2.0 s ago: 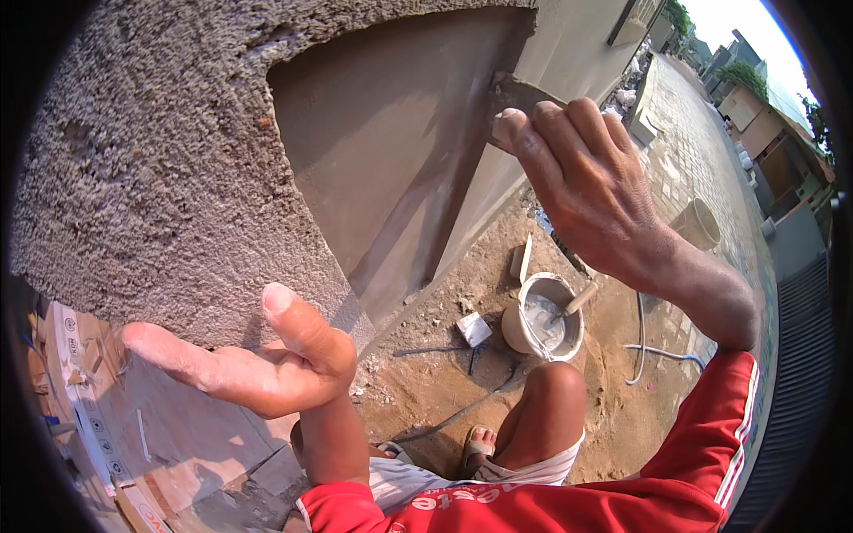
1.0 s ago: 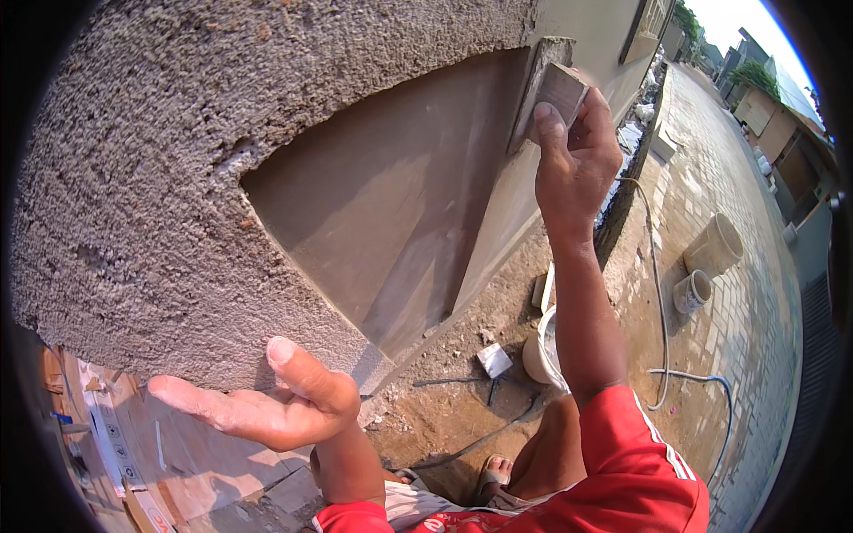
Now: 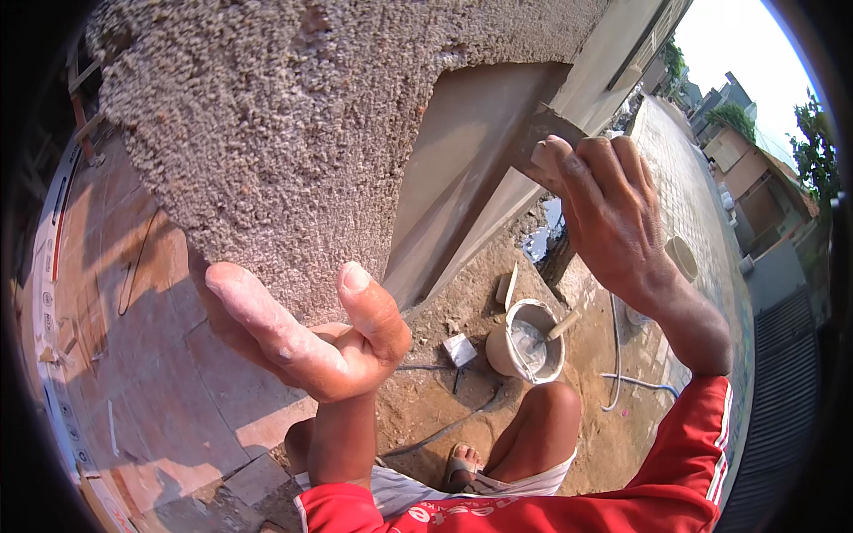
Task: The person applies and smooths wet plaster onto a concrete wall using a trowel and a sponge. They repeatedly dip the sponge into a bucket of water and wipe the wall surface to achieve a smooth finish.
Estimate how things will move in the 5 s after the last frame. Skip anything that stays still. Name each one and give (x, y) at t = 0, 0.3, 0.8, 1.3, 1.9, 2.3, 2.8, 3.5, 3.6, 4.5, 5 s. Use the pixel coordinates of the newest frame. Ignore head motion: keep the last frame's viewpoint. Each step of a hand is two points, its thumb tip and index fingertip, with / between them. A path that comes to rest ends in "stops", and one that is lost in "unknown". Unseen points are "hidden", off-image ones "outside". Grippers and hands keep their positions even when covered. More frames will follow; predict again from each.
small rectangular plastering trowel with block handle: (544, 143) (529, 158) (532, 166) (536, 151) (525, 147) (490, 226) (591, 110) (517, 192) (524, 192) (548, 132) (577, 89)
left hand: (338, 275)/(216, 276) (334, 272)/(215, 280) (339, 269)/(215, 259) (339, 272)/(217, 277) (324, 273)/(212, 279) (331, 274)/(214, 278) (323, 278)/(205, 280) (311, 277)/(183, 292) (309, 278)/(184, 293) (309, 276)/(196, 282) (308, 283)/(183, 299)
right hand: (575, 189)/(560, 143) (550, 193)/(535, 160) (554, 196)/(539, 162) (554, 189)/(543, 155) (543, 187)/(535, 150) (501, 257)/(488, 228) (584, 117)/(608, 99) (525, 194)/(542, 168) (535, 192)/(551, 167) (540, 130)/(563, 111) (563, 98)/(579, 84)

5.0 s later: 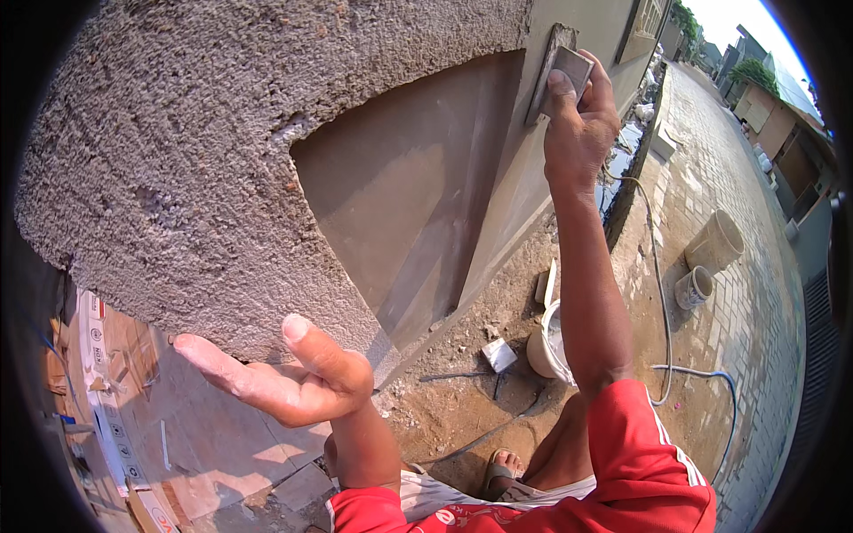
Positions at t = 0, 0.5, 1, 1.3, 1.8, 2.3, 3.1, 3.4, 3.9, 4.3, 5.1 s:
small rectangular plastering trowel with block handle: (562, 73) (539, 96) (588, 58) (601, 151) (526, 207) (514, 225) (552, 161) (535, 106) (508, 185) (518, 144) (558, 167)
left hand: (288, 326)/(186, 348) (291, 323)/(191, 345) (293, 321)/(201, 363) (287, 318)/(195, 336) (286, 323)/(199, 323) (289, 318)/(195, 327) (292, 325)/(201, 322) (290, 326)/(206, 305) (277, 326)/(210, 293) (280, 332)/(217, 292) (282, 331)/(189, 339)
right hand: (548, 88)/(565, 67) (543, 87)/(562, 64) (586, 65)/(599, 50) (600, 161)/(611, 136) (530, 199)/(537, 182) (522, 219)/(531, 201) (586, 198)/(574, 153) (585, 143)/(552, 101) (549, 204)/(527, 169) (543, 169)/(538, 146) (554, 191)/(571, 164)

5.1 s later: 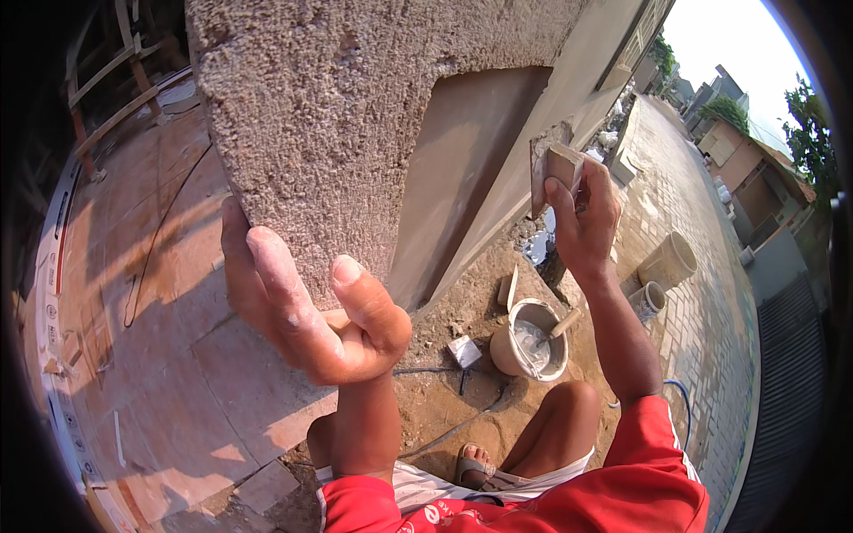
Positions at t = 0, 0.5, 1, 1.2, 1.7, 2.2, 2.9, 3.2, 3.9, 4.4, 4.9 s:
small rectangular plastering trowel with block handle: (554, 165) (537, 172) (561, 170) (552, 141) (541, 115) (564, 159) (529, 119) (562, 157) (542, 98) (480, 246) (514, 146)
left hand: (332, 267)/(256, 244) (337, 270)/(248, 252) (330, 274)/(229, 260) (327, 272)/(236, 252) (330, 273)/(244, 247) (323, 271)/(239, 248) (294, 276)/(201, 273) (299, 276)/(228, 275) (320, 268)/(226, 251) (320, 267)/(227, 250) (326, 268)/(230, 260)
right hand: (550, 185)/(565, 165) (539, 170)/(543, 161) (555, 176)/(562, 158) (579, 174)/(579, 137) (561, 154)/(553, 121) (555, 175)/(574, 152) (531, 125)/(549, 111) (560, 173)/(582, 145) (557, 142)/(557, 114) (497, 263)/(498, 237) (513, 165)/(531, 137)

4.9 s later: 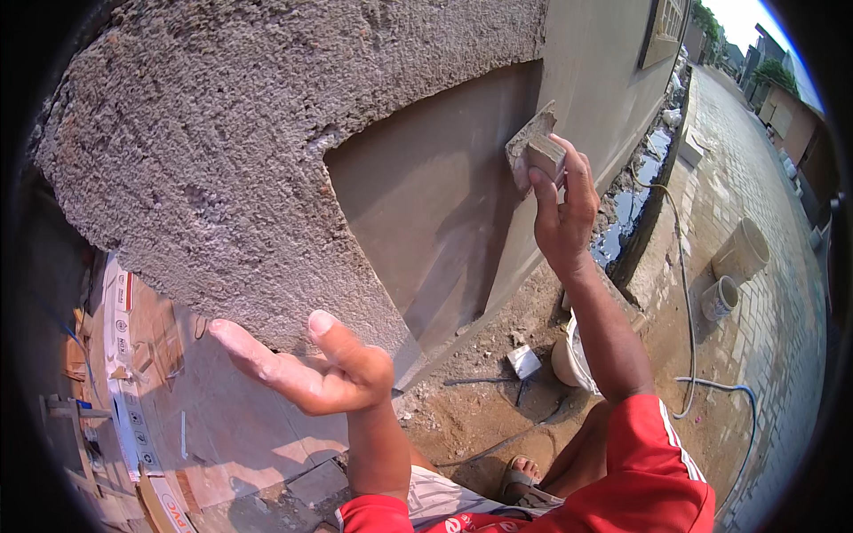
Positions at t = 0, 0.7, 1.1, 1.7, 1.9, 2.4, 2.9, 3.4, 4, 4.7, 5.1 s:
small rectangular plastering trowel with block handle: (538, 152) (563, 203) (529, 240) (623, 270) (629, 331) (619, 371) (572, 349) (562, 352) (588, 356) (605, 328) (552, 183)
left hand: (316, 318)/(224, 324) (317, 315)/(225, 337) (311, 309)/(204, 319) (474, 361)/(469, 333) (467, 353)/(469, 332) (439, 341)/(444, 326) (439, 336)/(440, 334) (436, 337)/(436, 336) (442, 341)/(440, 340) (472, 422)/(471, 418) (352, 325)/(273, 340)
right hand: (542, 173)/(556, 139) (560, 207)/(568, 187) (528, 248)/(538, 233) (629, 275)/(627, 252) (638, 334)/(638, 313) (626, 370)/(623, 362) (581, 348)/(574, 345) (571, 350)/(564, 347) (597, 353)/(589, 350) (616, 329)/(602, 308) (561, 202)/(570, 177)

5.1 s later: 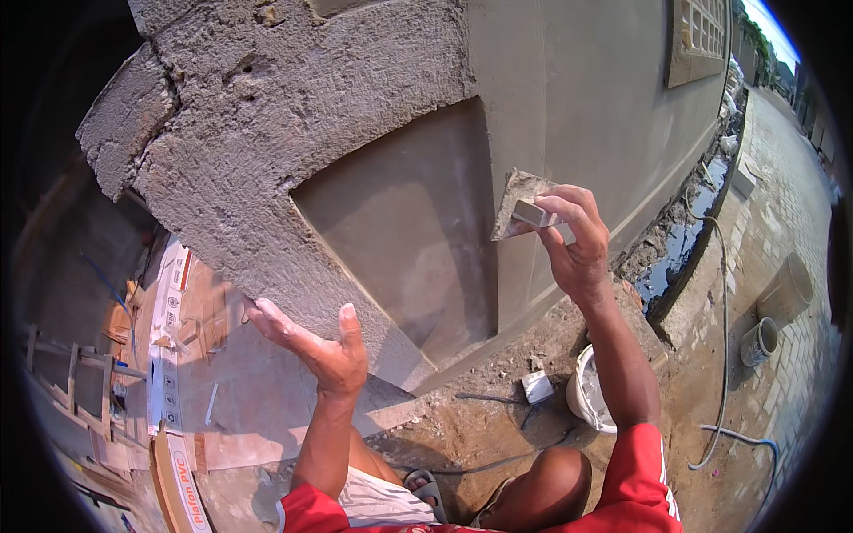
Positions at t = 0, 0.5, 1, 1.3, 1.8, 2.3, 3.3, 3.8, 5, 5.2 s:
small rectangular plastering trowel with block handle: (528, 208) (544, 213) (504, 191) (501, 181) (499, 173) (548, 174) (560, 217) (560, 179) (538, 192) (497, 181)
left hand: (341, 316)/(270, 311) (346, 311)/(279, 326) (355, 308)/(284, 299) (355, 307)/(285, 293) (352, 305)/(285, 293) (351, 305)/(287, 293) (353, 306)/(285, 296) (354, 308)/(284, 299) (347, 305)/(290, 290) (344, 306)/(291, 289)
right hand: (542, 227)/(541, 202) (550, 230)/(555, 202) (532, 240)/(505, 197) (519, 233)/(499, 192) (515, 232)/(495, 188) (552, 185)/(575, 154) (554, 216)/(576, 195) (554, 181)/(582, 155) (571, 227)/(548, 180) (541, 216)/(496, 178)

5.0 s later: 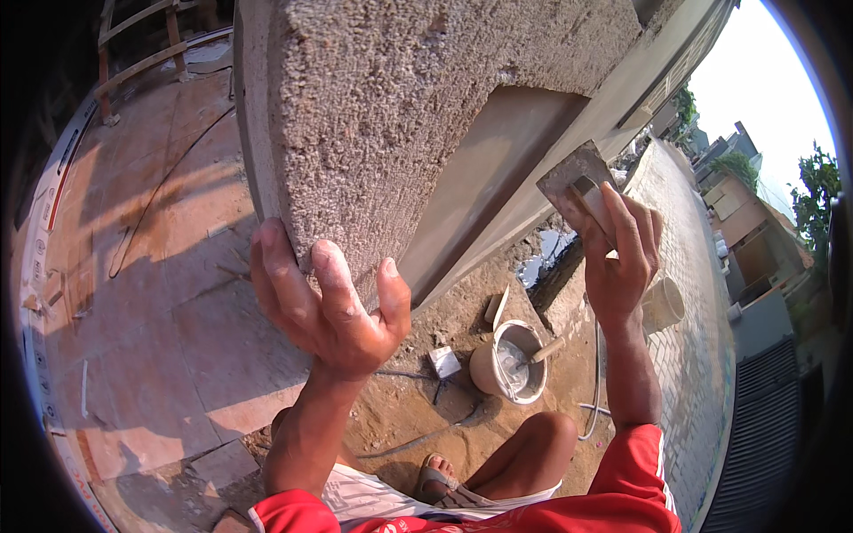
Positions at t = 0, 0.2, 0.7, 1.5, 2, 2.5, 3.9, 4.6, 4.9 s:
small rectangular plastering trowel with block handle: (581, 191) (555, 168) (531, 191) (570, 180) (565, 203) (550, 216) (506, 240) (574, 213) (555, 157)
left hand: (379, 265)/(320, 233) (379, 267)/(322, 231) (380, 268)/(325, 230) (380, 267)/(327, 228) (380, 269)/(328, 233) (370, 271)/(304, 239) (348, 263)/(282, 247) (374, 268)/(311, 233) (376, 269)/(314, 229)
right hand: (594, 225)/(606, 187) (579, 210)/(566, 168) (552, 235)/(538, 194) (566, 188)/(597, 171) (561, 204)/(580, 184) (546, 219)/(570, 199) (505, 253)/(523, 230) (584, 233)/(599, 204) (573, 197)/(562, 163)

